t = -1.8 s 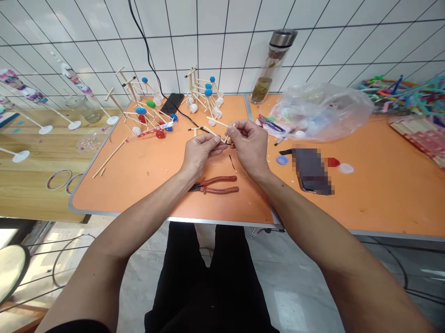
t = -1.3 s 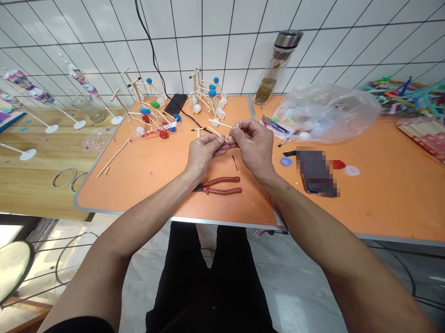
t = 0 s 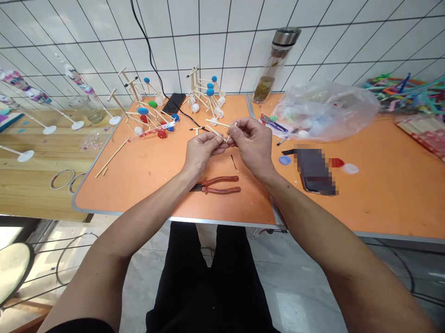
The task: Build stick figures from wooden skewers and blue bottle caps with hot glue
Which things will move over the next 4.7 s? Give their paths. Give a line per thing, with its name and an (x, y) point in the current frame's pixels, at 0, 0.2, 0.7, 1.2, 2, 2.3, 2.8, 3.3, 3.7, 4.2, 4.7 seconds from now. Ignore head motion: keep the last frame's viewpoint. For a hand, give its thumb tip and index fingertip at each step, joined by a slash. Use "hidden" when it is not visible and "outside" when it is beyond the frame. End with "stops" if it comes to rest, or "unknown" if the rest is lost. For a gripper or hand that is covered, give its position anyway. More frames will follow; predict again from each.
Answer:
short wooden skewer piece: (220, 124) (221, 122) (222, 123) (226, 144) (224, 136) (224, 137) (223, 137) (224, 136) (224, 137) (228, 131) (227, 131)
left hand: (228, 132)/(221, 139) (227, 131)/(220, 138) (223, 149)/(221, 150) (220, 142)/(219, 140) (223, 130)/(218, 138) (223, 131)/(219, 137) (222, 132)/(220, 136) (226, 131)/(220, 136) (225, 132)/(219, 136) (224, 128)/(219, 135) (225, 125)/(220, 135)
right hand: (225, 123)/(231, 130) (225, 123)/(232, 129) (227, 122)/(234, 130) (214, 139)/(224, 142) (216, 137)/(223, 134) (216, 138)/(223, 137) (214, 138)/(222, 138) (214, 136)/(223, 139) (213, 137)/(223, 141) (217, 132)/(226, 136) (218, 132)/(225, 136)

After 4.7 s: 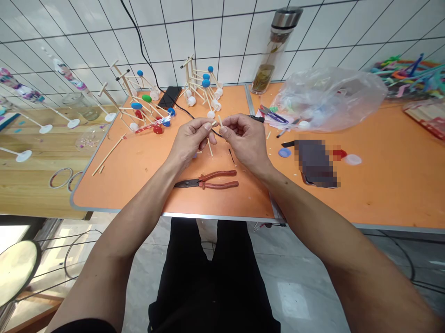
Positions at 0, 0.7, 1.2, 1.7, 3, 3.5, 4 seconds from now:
black hot glue gun: (255, 118) (255, 118) (255, 118) (255, 118) (255, 118) (248, 119) (254, 101)
wooden skewer figure with black-tipped crosspiece: (204, 129) (203, 130) (203, 130) (203, 133) (187, 124) stops
short wooden skewer piece: (221, 123) (219, 128) (217, 128) (216, 134) (220, 149) stops
left hand: (221, 118)/(216, 128) (223, 121)/(217, 129) (222, 124)/(214, 128) (215, 134)/(211, 133) (198, 124)/(196, 126) (198, 125)/(197, 127) (198, 121)/(191, 125)
right hand: (213, 125)/(221, 129) (210, 128)/(219, 133) (209, 129)/(219, 134) (210, 134)/(216, 137) (229, 147)/(223, 150) (252, 133)/(258, 119) (253, 122)/(262, 110)

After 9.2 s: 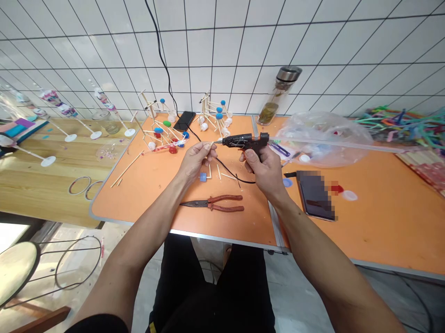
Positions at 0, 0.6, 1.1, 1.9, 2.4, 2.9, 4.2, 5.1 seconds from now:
black hot glue gun: (247, 142) (246, 143) (247, 142) (248, 142) (257, 138) hidden (268, 159) (268, 159)
short wooden skewer piece: (228, 177) (228, 177) (228, 177) (228, 177) (228, 177) (228, 177) (226, 176) (235, 156)
right hand: (246, 148)/(244, 158) (246, 148)/(244, 158) (246, 148)/(245, 158) (246, 147)/(246, 158) (248, 143)/(253, 148) unknown

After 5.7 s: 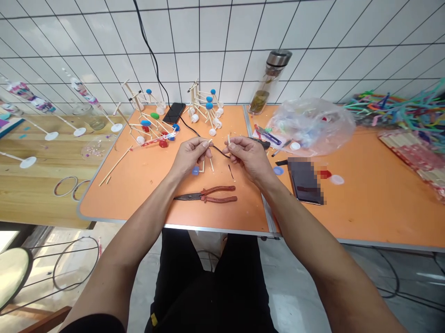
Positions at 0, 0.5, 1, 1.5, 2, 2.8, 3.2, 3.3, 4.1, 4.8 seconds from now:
short wooden skewer piece: (229, 142) (230, 146) (225, 150) (221, 154) (219, 154) stops
left hand: (215, 140)/(212, 148) (215, 139)/(211, 147) (214, 147)/(211, 153) (215, 150)/(212, 155) (215, 151)/(212, 156) (219, 154)/(213, 157) stops
right hand: (225, 144)/(228, 145) (224, 144)/(230, 147) (221, 149)/(227, 152) (215, 152)/(222, 154) (214, 156)/(220, 156) stops

